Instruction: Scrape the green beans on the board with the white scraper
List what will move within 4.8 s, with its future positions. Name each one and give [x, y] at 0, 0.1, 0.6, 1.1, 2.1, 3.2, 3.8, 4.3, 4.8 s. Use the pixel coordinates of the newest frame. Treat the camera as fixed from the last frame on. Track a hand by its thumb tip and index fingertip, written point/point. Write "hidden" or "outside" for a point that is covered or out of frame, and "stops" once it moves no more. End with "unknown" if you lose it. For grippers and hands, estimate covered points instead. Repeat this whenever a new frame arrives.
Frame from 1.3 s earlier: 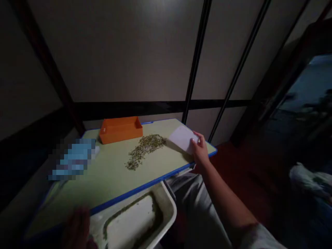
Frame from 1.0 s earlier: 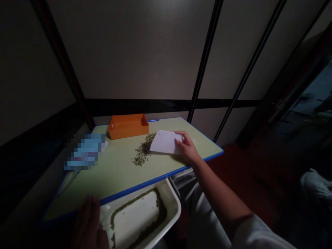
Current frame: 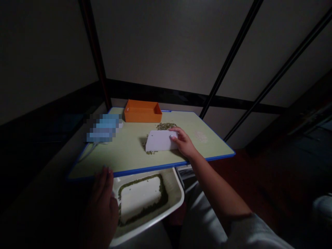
white plastic scraper: [161, 140] [162, 140] [167, 138] [172, 143] [171, 144] [168, 144] [167, 144] [166, 148] [166, 151]
right hand: [170, 136]/[169, 131] [171, 136]/[170, 130] [176, 135]/[176, 128] [180, 139]/[180, 133] [179, 140]/[178, 133] [177, 140]/[176, 133] [175, 141]/[175, 133] [174, 144]/[173, 136] [175, 147]/[173, 138]

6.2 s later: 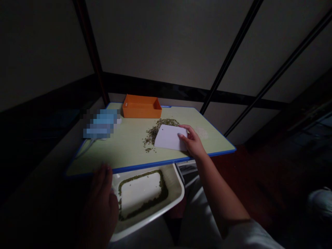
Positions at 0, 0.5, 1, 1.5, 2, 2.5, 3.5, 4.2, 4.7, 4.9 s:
white plastic scraper: [171, 138] [171, 140] [170, 143] [169, 147] [171, 140] stops
right hand: [178, 135]/[179, 128] [179, 136]/[180, 129] [177, 138]/[178, 131] [177, 142]/[176, 134] [178, 137]/[180, 129] stops

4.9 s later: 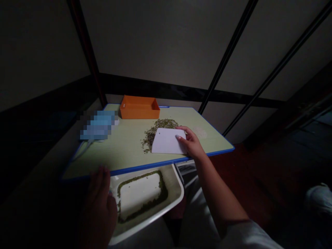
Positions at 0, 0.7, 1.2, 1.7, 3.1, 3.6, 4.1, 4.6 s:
white plastic scraper: [169, 141] [170, 141] [168, 142] [165, 140] [162, 148] [164, 144] [168, 139] [169, 141]
left hand: [111, 192]/[107, 171] [110, 192]/[107, 171] [110, 192]/[106, 171] [110, 192]/[108, 171] [111, 192]/[107, 170] [110, 192]/[107, 171] [106, 194]/[107, 170] [83, 206]/[101, 173]
right hand: [177, 137]/[176, 129] [177, 136]/[177, 129] [176, 138]/[176, 130] [174, 138]/[174, 129] [171, 146]/[169, 135] [173, 141]/[173, 131] [176, 136]/[177, 135] [177, 136]/[175, 135]

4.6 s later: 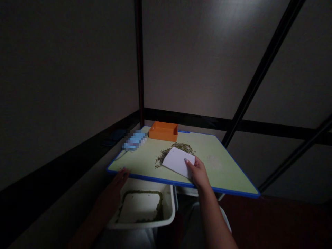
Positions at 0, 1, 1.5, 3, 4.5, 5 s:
white plastic scraper: [178, 162] [179, 162] [181, 160] [184, 163] [169, 172] [176, 170]
left hand: [113, 191]/[128, 173] [118, 190]/[128, 173] [124, 189]/[128, 173] [127, 189]/[129, 171] [130, 190]/[130, 172] [131, 190]/[131, 172]
right hand: [185, 160]/[185, 158] [185, 159]/[185, 159] [188, 157]/[189, 156] [193, 163]/[194, 156] [175, 174]/[172, 164] [181, 172]/[179, 162]

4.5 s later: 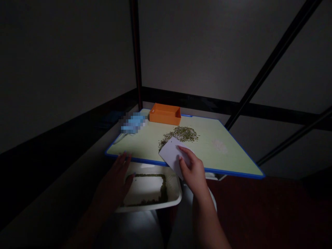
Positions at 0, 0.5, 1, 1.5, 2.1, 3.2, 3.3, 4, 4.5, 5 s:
white plastic scraper: [174, 156] [182, 154] [177, 154] stops
right hand: [181, 157]/[177, 147] [187, 155]/[185, 146] [182, 156]/[179, 147] [185, 155]/[182, 146] stops

